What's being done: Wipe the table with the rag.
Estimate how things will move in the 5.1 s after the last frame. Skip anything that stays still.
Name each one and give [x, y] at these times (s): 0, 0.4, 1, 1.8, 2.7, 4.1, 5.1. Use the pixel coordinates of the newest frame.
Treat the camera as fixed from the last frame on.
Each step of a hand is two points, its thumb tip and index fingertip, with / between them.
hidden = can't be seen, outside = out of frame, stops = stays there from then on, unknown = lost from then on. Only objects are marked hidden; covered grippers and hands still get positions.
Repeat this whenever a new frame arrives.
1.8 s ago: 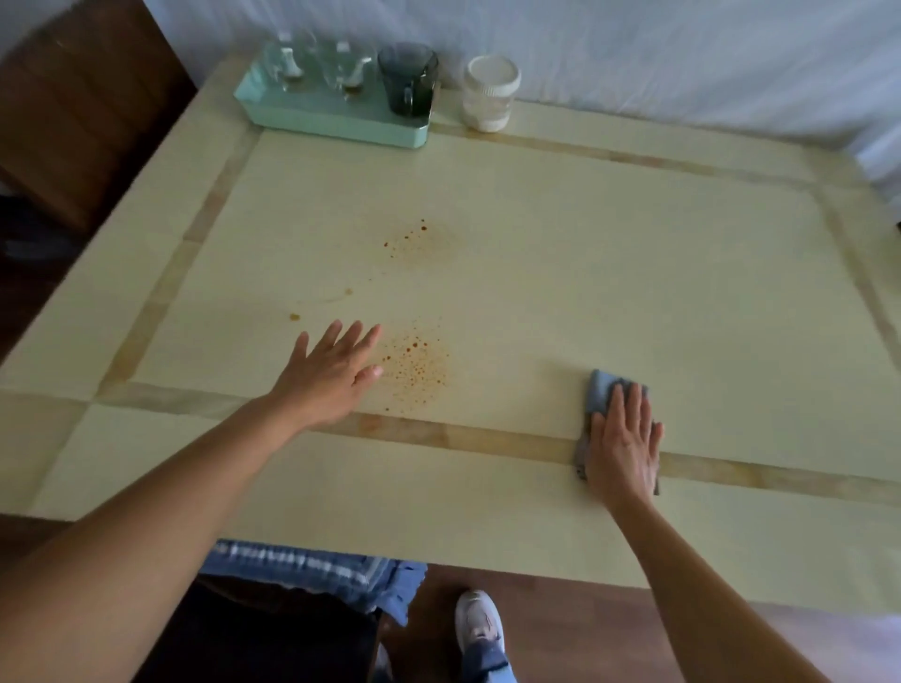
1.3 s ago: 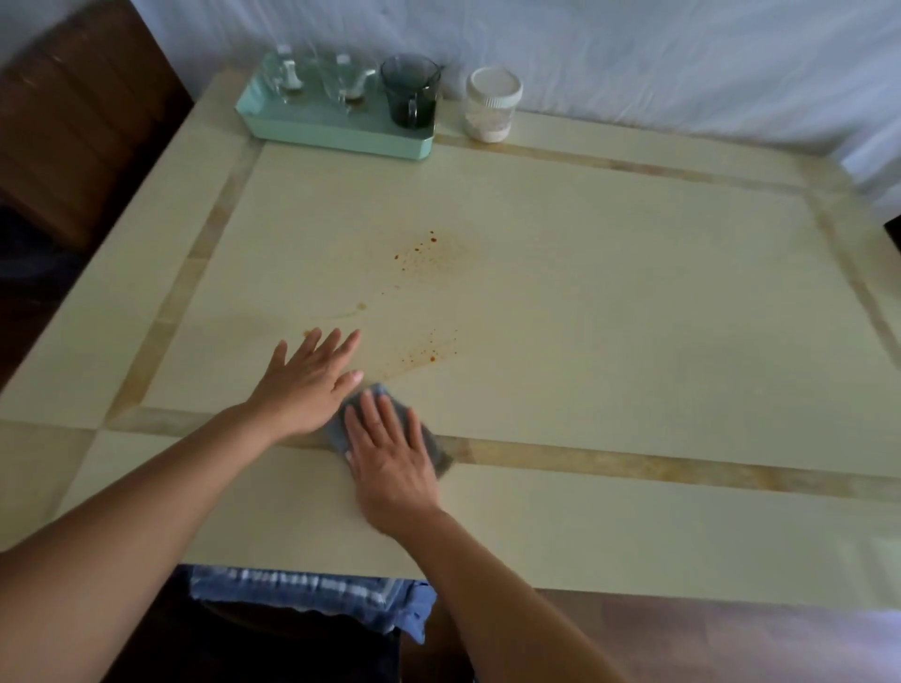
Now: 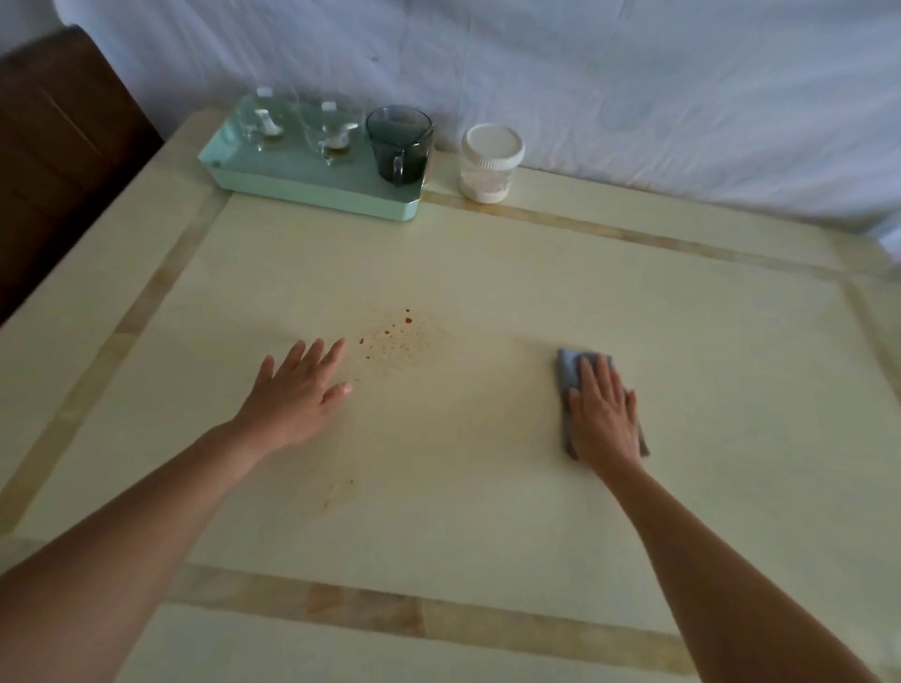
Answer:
blue-gray rag: [598, 403] [482, 348] [600, 320] [585, 281] [407, 281] [453, 304] [460, 427]
left hand: [346, 379]/[338, 332] [341, 355]/[332, 310] [320, 306]/[295, 277] [337, 272]/[322, 244] [325, 263]/[320, 245] [228, 307]/[219, 278] [202, 405]/[198, 365]
right hand: [577, 389]/[588, 357] [457, 341]/[466, 306] [582, 305]/[595, 284] [568, 271]/[580, 250] [395, 292]/[375, 265] [431, 295]/[429, 266] [432, 415]/[439, 376]

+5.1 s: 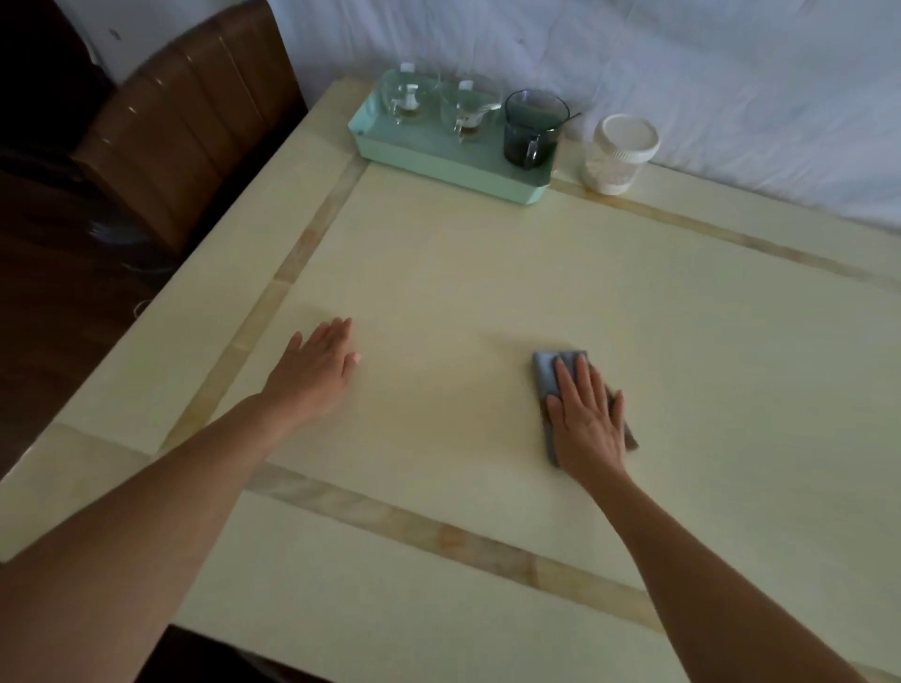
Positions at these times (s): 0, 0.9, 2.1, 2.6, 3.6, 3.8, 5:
blue-gray rag: [579, 407] [691, 611] outside [527, 610] [482, 401] [299, 362] [458, 233]
left hand: [352, 352]/[346, 317] [424, 451]/[431, 399] [489, 548]/[488, 488] [349, 483]/[352, 429] [222, 345]/[230, 305] [225, 327]/[229, 287] [263, 291]/[267, 248]
right hand: [554, 392]/[561, 356] [667, 593]/[677, 535] outside/[777, 673] [490, 610]/[505, 537] [457, 380]/[488, 352] [271, 368]/[281, 325] [436, 218]/[456, 200]

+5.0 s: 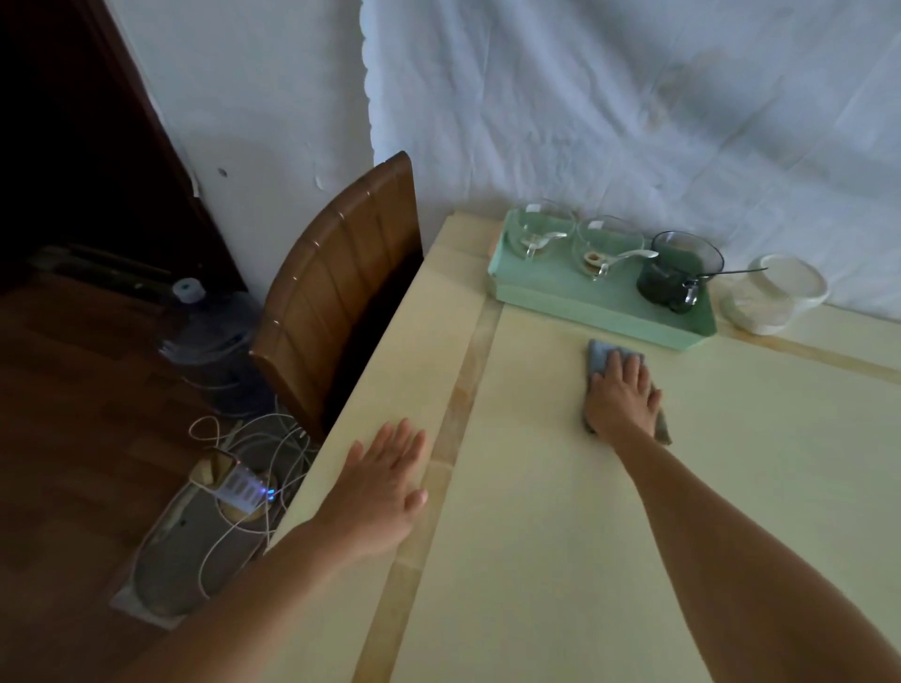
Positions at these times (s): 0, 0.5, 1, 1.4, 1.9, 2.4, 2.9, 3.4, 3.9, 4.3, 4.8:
blue-gray rag: [622, 390] [449, 370] [449, 333] [428, 385] [489, 419] outside outside outside outside outside outside
left hand: [424, 479]/[423, 422] [427, 477]/[422, 419] [430, 480]/[422, 420] [428, 472]/[422, 423] [367, 508]/[374, 450] [349, 541]/[354, 485] [319, 659]/[330, 584] outside/[424, 682] outside outside outside
right hand: [598, 374]/[612, 351] [437, 373]/[425, 340] [426, 328]/[424, 297] [410, 385]/[395, 354] [460, 409]/[461, 374] outside/[282, 671] outside outside outside outside outside

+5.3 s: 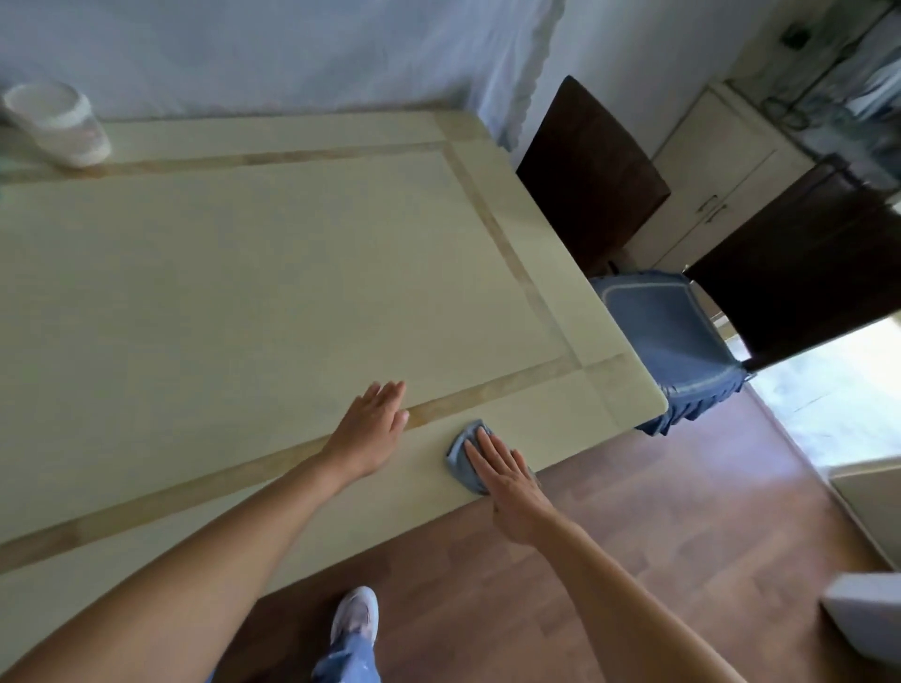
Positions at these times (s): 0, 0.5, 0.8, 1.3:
blue-gray rag: [481, 458] [571, 420] [630, 398] [621, 363]
left hand: [404, 407]/[399, 378] [476, 375]/[467, 351] [543, 370]/[529, 348] [564, 371]/[543, 350]
right hand: [503, 486]/[472, 431] [596, 450]/[563, 396] [647, 428]/[629, 377] [625, 388]/[619, 349]

